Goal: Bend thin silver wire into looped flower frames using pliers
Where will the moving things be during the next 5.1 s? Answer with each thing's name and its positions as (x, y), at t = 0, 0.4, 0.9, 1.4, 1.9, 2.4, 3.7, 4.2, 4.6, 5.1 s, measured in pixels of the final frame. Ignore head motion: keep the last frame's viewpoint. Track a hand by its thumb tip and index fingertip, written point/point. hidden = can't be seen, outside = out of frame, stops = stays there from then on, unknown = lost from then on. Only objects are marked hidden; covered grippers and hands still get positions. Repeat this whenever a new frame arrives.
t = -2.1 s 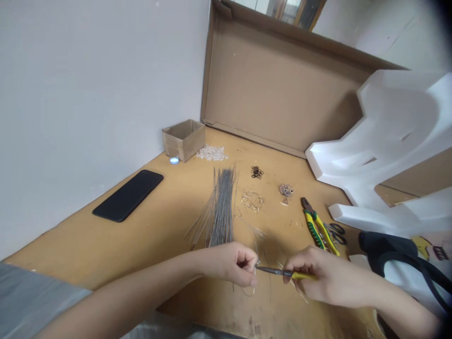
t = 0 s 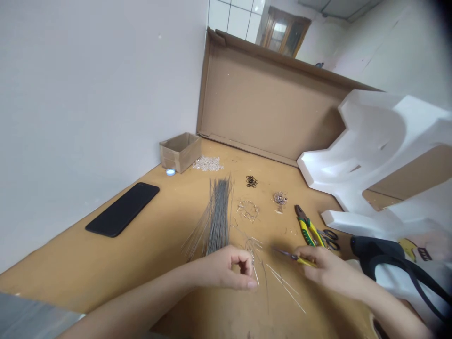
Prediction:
yellow-handled needle-nose pliers: (298, 259) (292, 260) stops
looped silver wire flower frame: (251, 262) (256, 258) (251, 242) (252, 236) (243, 230) (241, 241) (235, 243) (238, 236) (239, 226) (247, 227)
left hand: (257, 287)/(245, 281) (257, 264)/(262, 269) (251, 253)/(262, 235) (244, 239)/(247, 234) (235, 220)/(240, 222) (235, 219)/(239, 225) (232, 212)/(239, 220) (231, 211)/(234, 222) (233, 215)/(236, 219) (240, 229)/(242, 225)
right hand: (302, 269)/(295, 269) (289, 261)/(283, 248) (258, 240)/(262, 242) (277, 218)/(274, 224) (258, 215)/(257, 223) (251, 216)/(252, 221) (244, 229)/(236, 220) (247, 223)/(245, 210) (242, 232)/(240, 222) (239, 235)/(247, 207)

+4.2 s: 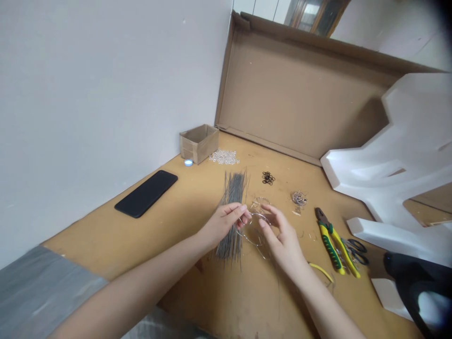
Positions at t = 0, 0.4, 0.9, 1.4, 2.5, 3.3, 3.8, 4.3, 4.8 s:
looped silver wire flower frame: (253, 234) (254, 223) (263, 226) (265, 221) (258, 255) (259, 233) (260, 225) (266, 224) (260, 228)
left hand: (247, 206)/(249, 218) (249, 210)/(251, 215) (256, 227)/(258, 223) (250, 213)/(254, 219) (256, 226)/(258, 231) (252, 223)/(254, 221) (258, 227)/(265, 237) (253, 224)/(266, 224) (252, 217)/(259, 226)
right hand: (263, 221)/(261, 208) (257, 230)/(255, 219) (254, 233)/(265, 204) (272, 226)/(265, 205) (264, 221)/(246, 223) (267, 225)/(259, 218) (268, 227)/(259, 217) (279, 219)/(275, 209) (266, 230)/(262, 216)

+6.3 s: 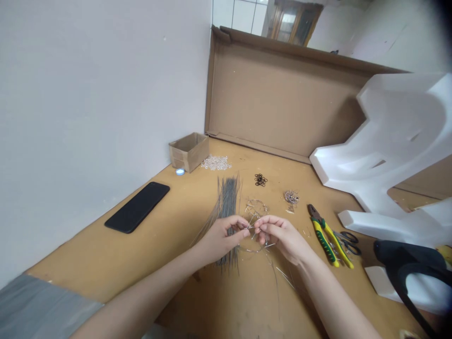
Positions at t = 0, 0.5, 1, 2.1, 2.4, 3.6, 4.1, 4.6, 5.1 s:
looped silver wire flower frame: (255, 235) (256, 239) (259, 244) (262, 240) (261, 240) (258, 245) (254, 246) (256, 246) (261, 243)
left hand: (248, 231)/(251, 231) (248, 227)/(249, 236) (249, 229)/(250, 232) (247, 225)/(248, 227) (246, 225)/(249, 226) (251, 233)/(250, 230) (250, 236)/(250, 237) (249, 233)/(251, 234) (252, 241)/(254, 233)
right hand: (260, 226)/(256, 227) (257, 230)/(257, 232) (256, 231)/(258, 232) (264, 227)/(261, 230) (264, 229)/(260, 230) (265, 234)/(259, 243) (263, 237)/(260, 247) (265, 230)/(262, 238) (265, 229)/(264, 235)

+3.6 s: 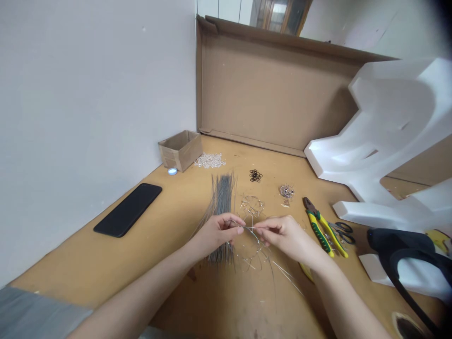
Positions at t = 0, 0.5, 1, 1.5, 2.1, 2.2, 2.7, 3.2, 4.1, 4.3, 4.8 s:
looped silver wire flower frame: (252, 241) (248, 242) (250, 242) (255, 239) (254, 235) (251, 235) (249, 235) (248, 236) (245, 232) (247, 231) (242, 230)
left hand: (245, 229)/(244, 227) (244, 233)/(244, 234) (242, 230)/(245, 230) (246, 237)/(248, 230) (243, 232)/(248, 231) (243, 231)/(248, 229) (241, 227)/(246, 227) (241, 231)/(245, 235) (237, 234)/(245, 224) (244, 235)/(245, 226) (240, 224)/(240, 226)

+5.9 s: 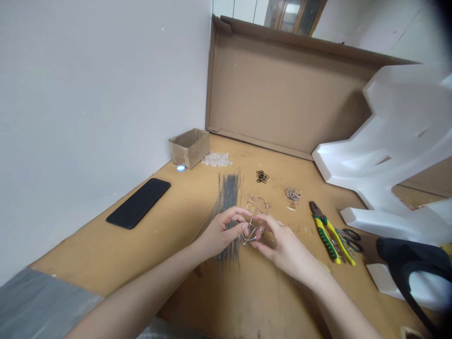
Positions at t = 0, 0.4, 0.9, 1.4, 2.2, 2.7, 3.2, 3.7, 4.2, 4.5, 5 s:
looped silver wire flower frame: (249, 232) (250, 232) (249, 235) (249, 237) (251, 245) (250, 248) (250, 239) (251, 233) (260, 223) (259, 223) (245, 236)
left hand: (248, 225)/(251, 218) (247, 225)/(250, 224) (248, 225)/(248, 228) (247, 228)/(248, 227) (250, 233)/(251, 236) (250, 235)/(251, 236) (250, 226)/(247, 226) (247, 218)/(249, 220) (248, 223)/(253, 207) (255, 261)/(257, 204) (256, 247)/(260, 224)
right hand: (256, 242)/(251, 222) (252, 244)/(251, 227) (252, 243)/(248, 231) (258, 236)/(249, 234) (254, 236)/(253, 243) (255, 242)/(254, 246) (260, 224)/(256, 239) (258, 229)/(256, 233) (269, 213)/(266, 216) (265, 215)/(262, 219) (254, 226)/(251, 227)

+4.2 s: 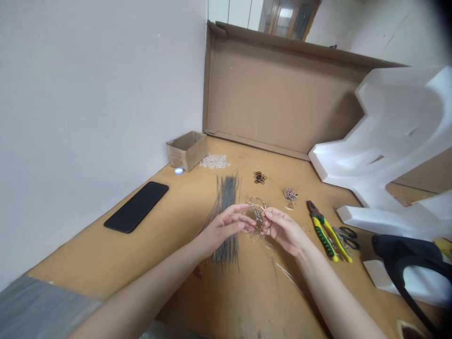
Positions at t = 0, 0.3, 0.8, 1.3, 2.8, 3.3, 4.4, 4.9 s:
looped silver wire flower frame: (258, 223) (257, 223) (244, 236) (242, 222) (247, 229) (247, 221) (246, 228) (247, 226)
left hand: (246, 224)/(251, 208) (254, 260)/(255, 205) (255, 247)/(258, 225) (239, 211)/(248, 217) (243, 225)/(247, 223) (244, 223)/(245, 223) (239, 217)/(241, 215) (237, 216)/(239, 213)
right hand: (266, 213)/(264, 217) (263, 215)/(260, 219) (252, 226)/(249, 227) (252, 230)/(242, 221) (254, 222)/(253, 221) (257, 222)/(255, 222) (256, 231)/(248, 225) (256, 225)/(251, 236)

